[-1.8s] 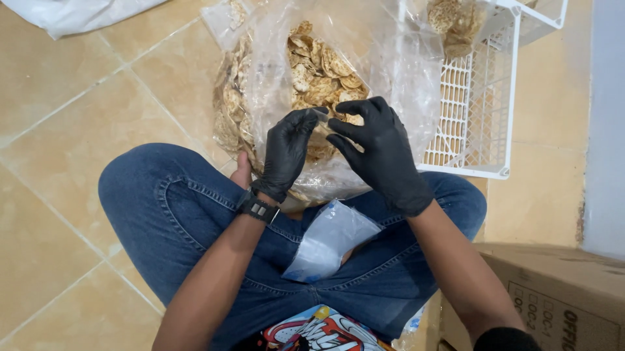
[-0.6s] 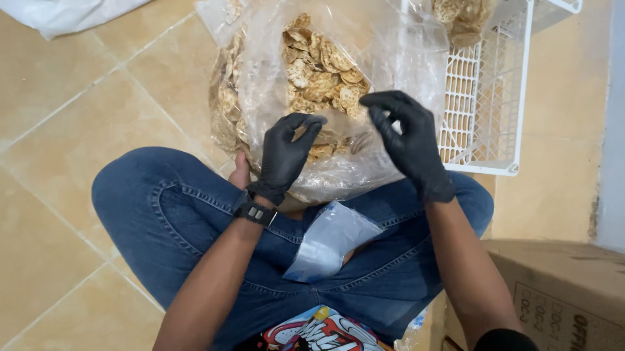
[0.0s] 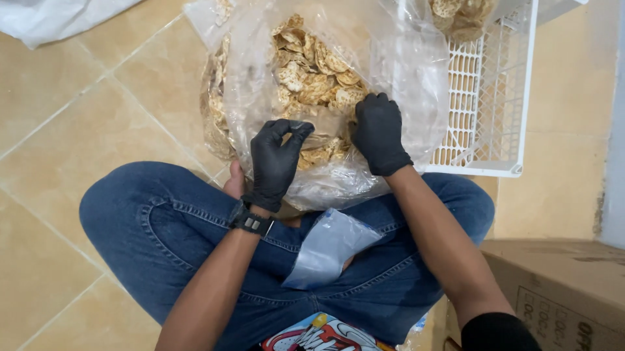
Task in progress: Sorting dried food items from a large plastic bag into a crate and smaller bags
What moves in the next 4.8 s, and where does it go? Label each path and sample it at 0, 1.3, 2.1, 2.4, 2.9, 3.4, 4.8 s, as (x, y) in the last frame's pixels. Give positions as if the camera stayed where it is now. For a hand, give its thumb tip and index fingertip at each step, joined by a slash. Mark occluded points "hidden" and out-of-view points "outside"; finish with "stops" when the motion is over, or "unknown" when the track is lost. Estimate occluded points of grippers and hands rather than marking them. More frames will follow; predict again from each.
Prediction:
small clear bag of chips: (322, 138) (328, 149) (329, 148) (329, 148) (331, 150) (333, 149) (320, 152)
round golden chip: hidden (344, 128) (344, 126) (348, 123) (348, 127) (351, 130) (326, 141)
left hand: (311, 126)/(306, 129) (305, 136)/(320, 125) (307, 138)/(320, 125) (305, 139)/(317, 125) (321, 141)/(318, 136) (322, 140)/(318, 137) (310, 129)/(320, 130)
right hand: (351, 123)/(362, 114) (365, 129)/(361, 133) (369, 128)/(369, 133) (369, 122)/(368, 126) (375, 120)/(374, 119) (372, 124)/(373, 123) (330, 140)/(333, 134)

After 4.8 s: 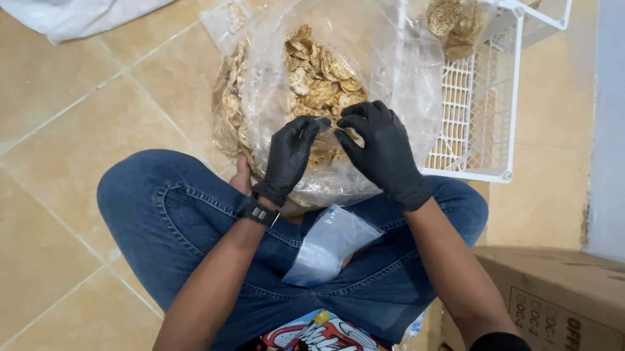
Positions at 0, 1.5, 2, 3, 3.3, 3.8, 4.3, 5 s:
small clear bag of chips: (326, 142) (336, 138) (334, 132) (339, 132) (340, 132) (342, 131) (335, 136) (333, 137)
round golden chip: hidden (354, 103) (352, 100) (371, 86) (350, 98) (354, 98) (337, 119) (334, 119)
right hand: (336, 132)/(339, 126) (378, 109)/(370, 103) (359, 117)/(361, 113) (394, 77)/(384, 78) (371, 85)/(362, 86) (375, 88)/(371, 88) (343, 115)/(347, 117) (344, 116)/(344, 117)

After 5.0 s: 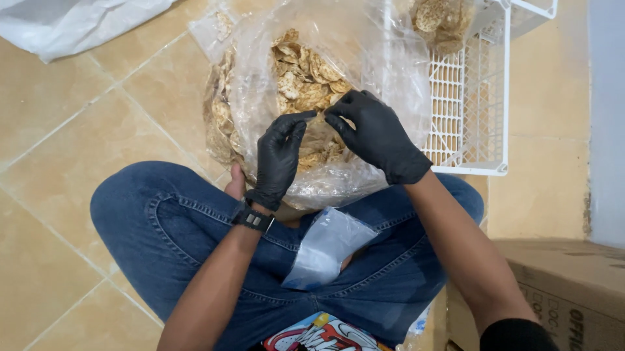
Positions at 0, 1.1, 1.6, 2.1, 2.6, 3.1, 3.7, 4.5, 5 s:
small clear bag of chips: (320, 139) (318, 133) (320, 135) (315, 142) (319, 139) (324, 138) (343, 148) (354, 144) (348, 132)
round golden chip: hidden hidden hidden (339, 103) (361, 155) (328, 139) hidden hidden hidden
left hand: (303, 122)/(311, 114) (336, 157)/(315, 117) (317, 142)/(306, 117) (325, 150)/(312, 120) (309, 146)/(306, 121) (315, 148)/(314, 130) (341, 166)/(340, 138) (339, 158)/(329, 131) (346, 174)/(337, 130)
right hand: (330, 118)/(330, 119) (344, 117)/(330, 130) (351, 134)/(337, 115) (338, 120)/(341, 116) (381, 138)/(391, 139) (345, 165)/(341, 153) (338, 161)/(342, 124) (336, 148)/(348, 121) (377, 116)/(367, 120)

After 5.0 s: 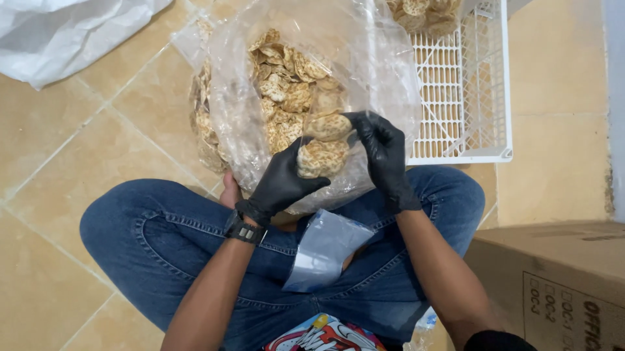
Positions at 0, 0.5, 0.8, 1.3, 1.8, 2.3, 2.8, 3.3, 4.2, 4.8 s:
small clear bag of chips: (325, 138) (337, 137) (395, 141) (503, 30) (403, 4) (386, 9) (388, 10) (393, 25) stops
white plastic crate: (439, 73) (439, 73) (439, 73) (439, 73) (439, 73) (439, 73) (439, 73) (439, 73) (444, 80) (457, 90)
left hand: (331, 179)/(319, 134) (336, 167)/(324, 141) (380, 161)/(372, 133) (450, 82)/(466, 31) (339, 129)/(343, 106) (322, 128)/(325, 106) (321, 129)/(323, 107) (323, 130)/(323, 110) (319, 158)/(308, 157) (328, 166)/(317, 161)
right hand: (356, 118)/(347, 122) (322, 179)/(355, 121) (357, 156)/(428, 121) (459, 52)/(545, 18) (383, 24)/(414, 1) (384, 23)/(402, 6) (384, 24)/(407, 6) (397, 46)/(415, 37) (388, 162)/(394, 158) (394, 149)/(397, 150)

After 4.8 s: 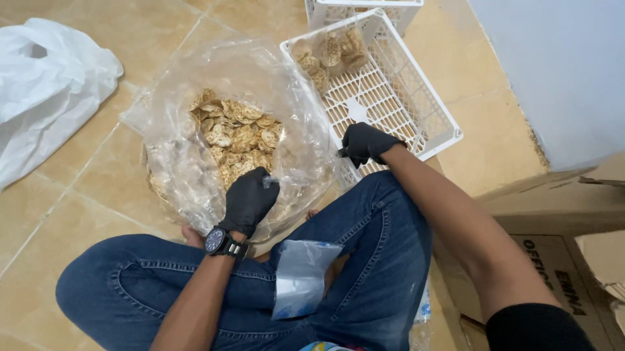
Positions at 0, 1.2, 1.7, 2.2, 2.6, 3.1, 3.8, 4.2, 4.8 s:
small clear plastic bag: hidden hidden (284, 266) (277, 263) (274, 214) (242, 178) (252, 220) (264, 215) (264, 209)
large clear plastic bag of chips: (239, 138) (223, 156) stops
white plastic crate: (369, 96) (333, 115) stops
left hand: (277, 185)/(268, 184) (271, 184)/(257, 171) (274, 203)/(267, 205) (263, 194)/(260, 200) (250, 207)/(269, 201) (228, 170)/(225, 169) (245, 187)/(243, 189) (251, 183)/(256, 189) (272, 201)/(276, 197)
right hand: (336, 157)/(340, 157) (340, 128)/(343, 133) (294, 245)/(294, 233) (292, 235)/(285, 229) (281, 152)/(278, 150) (300, 156)/(305, 140) (274, 173)/(275, 194) (282, 179)/(286, 194) (278, 181)/(283, 180)

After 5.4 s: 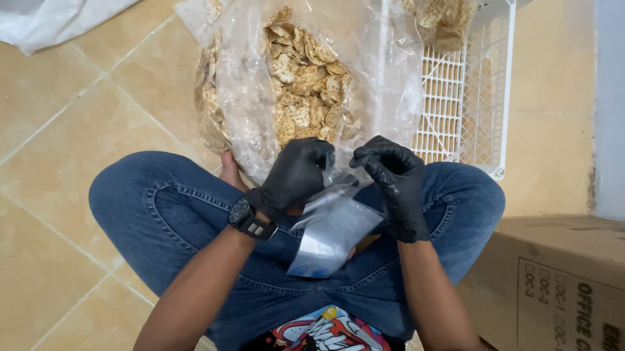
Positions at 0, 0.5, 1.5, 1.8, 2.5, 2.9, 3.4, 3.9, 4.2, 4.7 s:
small clear plastic bag: (334, 183) (339, 180) (253, 118) (258, 119) (279, 124) (277, 124) (279, 117) (305, 124) (301, 129) (295, 128)
round golden chip: hidden hidden hidden hidden hidden hidden (360, 101) (304, 119) (297, 123) (290, 124)
left hand: (350, 176)/(333, 171) (359, 176)/(353, 175) (265, 87)/(249, 84) (272, 93)/(257, 87) (285, 103)/(276, 98) (283, 102)/(277, 99) (282, 100)/(276, 90) (295, 134)/(294, 96) (311, 123)/(299, 98) (312, 121)/(304, 98)
right hand: (354, 158)/(358, 150) (363, 192)/(369, 165) (294, 130)/(294, 108) (290, 134)/(298, 108) (295, 129)/(297, 111) (301, 127)/(302, 112) (381, 108)/(386, 113) (316, 102)/(322, 113) (311, 91)/(304, 106) (307, 128)/(295, 106)

